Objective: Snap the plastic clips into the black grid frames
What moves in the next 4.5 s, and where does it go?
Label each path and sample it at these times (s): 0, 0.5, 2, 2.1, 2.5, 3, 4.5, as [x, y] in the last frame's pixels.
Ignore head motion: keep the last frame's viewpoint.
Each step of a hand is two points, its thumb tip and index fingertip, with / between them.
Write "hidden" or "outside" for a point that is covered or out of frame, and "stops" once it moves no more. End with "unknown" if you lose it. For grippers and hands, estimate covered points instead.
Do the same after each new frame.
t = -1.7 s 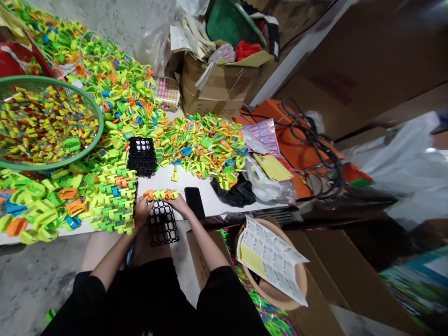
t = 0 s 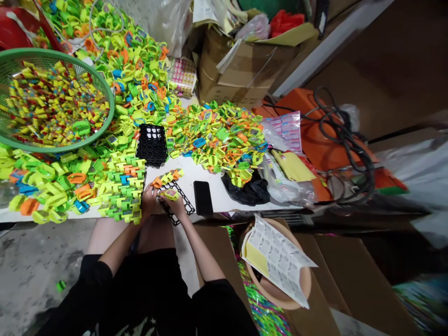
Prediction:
yellow plastic clip: [170, 195] [163, 192] stops
yellow plastic clip: hidden hidden hidden [241, 172] [233, 174] [180, 189] [173, 189]

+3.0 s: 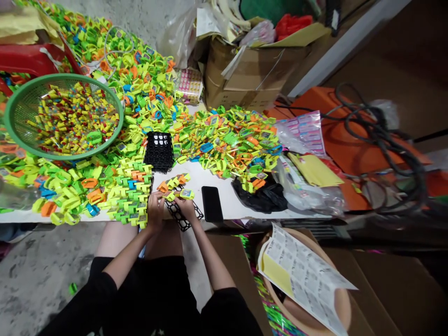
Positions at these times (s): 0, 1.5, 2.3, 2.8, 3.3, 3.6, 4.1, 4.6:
black grid frame: [183, 205] [183, 204] [179, 201] [183, 202] [184, 204] [179, 211] [175, 215] [174, 214]
yellow plastic clip: [187, 194] [180, 194] [173, 193] hidden hidden hidden hidden hidden
yellow plastic clip: hidden hidden hidden [258, 167] [261, 169] [226, 184] [183, 201] [176, 200]
right hand: [172, 194]/[171, 196] [172, 195]/[172, 196] [172, 197]/[169, 194] [253, 178]/[250, 172] [260, 173]/[256, 170] [220, 186]/[219, 183] [175, 200]/[174, 198] [175, 201]/[171, 201]

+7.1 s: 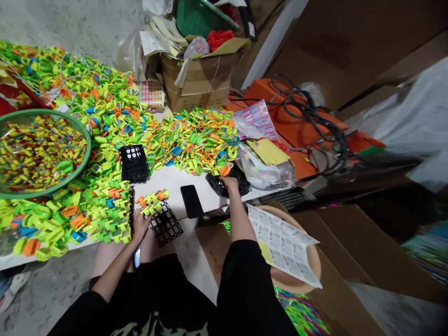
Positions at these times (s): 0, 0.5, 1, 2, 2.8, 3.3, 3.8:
orange plastic clip: [225, 171] [175, 205] [172, 207] [164, 204] stops
yellow plastic clip: hidden hidden hidden [187, 168] [186, 169] [178, 201] [171, 204]
right hand: [219, 177]/[220, 179] [169, 204]/[169, 202] [164, 206]/[162, 206] [168, 201]/[165, 202] [183, 172]/[184, 170] [169, 204]/[169, 204] [170, 207]/[168, 210]

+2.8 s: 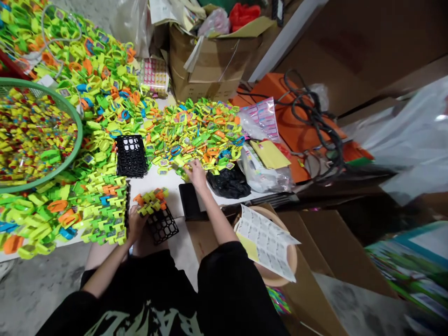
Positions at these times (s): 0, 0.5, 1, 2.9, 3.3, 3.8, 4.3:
black grid frame: [160, 220] [159, 219] [160, 219] hidden [159, 207] stops
yellow plastic clip: [188, 167] [177, 200] [169, 203] hidden hidden hidden hidden
yellow plastic clip: hidden hidden hidden [160, 164] [165, 170] [183, 191] [157, 213]
right hand: [184, 169]/[184, 167] [166, 202]/[166, 202] [166, 204]/[165, 208] [167, 194]/[163, 194] [170, 175]/[168, 173] [175, 188]/[176, 186] [148, 212]/[148, 208]

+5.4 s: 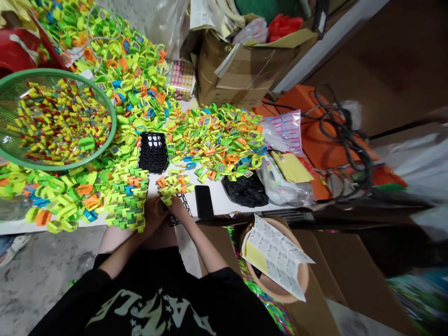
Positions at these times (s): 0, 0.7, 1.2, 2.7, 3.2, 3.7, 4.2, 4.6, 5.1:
yellow plastic clip: [202, 175] [204, 172] [213, 194] [169, 199] hidden hidden hidden hidden hidden
green plastic clip: hidden hidden [202, 170] [202, 170] [202, 170] [202, 170] [207, 184] [189, 208] [186, 204]
left hand: [167, 208]/[162, 198] [160, 202]/[161, 200] stops
right hand: [164, 202]/[162, 203] [209, 173]/[204, 171] [201, 191]/[201, 189] [187, 194]/[185, 196] [200, 168]/[199, 168] [197, 186]/[193, 179] [204, 187]/[201, 183] [192, 211]/[190, 207] [177, 202]/[175, 201]

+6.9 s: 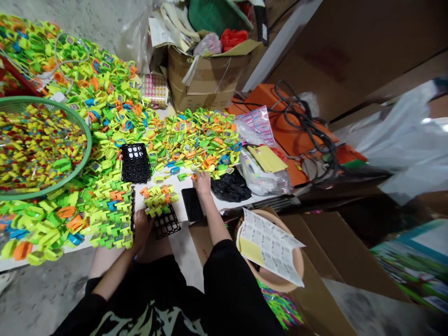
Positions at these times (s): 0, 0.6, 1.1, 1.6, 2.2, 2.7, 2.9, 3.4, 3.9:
orange plastic clip: [195, 176] [195, 187] [190, 202] [178, 209] [172, 207] stops
green plastic clip: [183, 176] [183, 176] [183, 176] [183, 176] [183, 176] [183, 176] [183, 176] [192, 181] [184, 207]
right hand: [194, 178]/[194, 172] [192, 181]/[194, 185] [182, 204]/[184, 198] [170, 209]/[169, 207] [168, 207]/[166, 209] [175, 204]/[172, 205] [187, 184]/[183, 181] [184, 184]/[184, 183] [175, 208]/[174, 206]

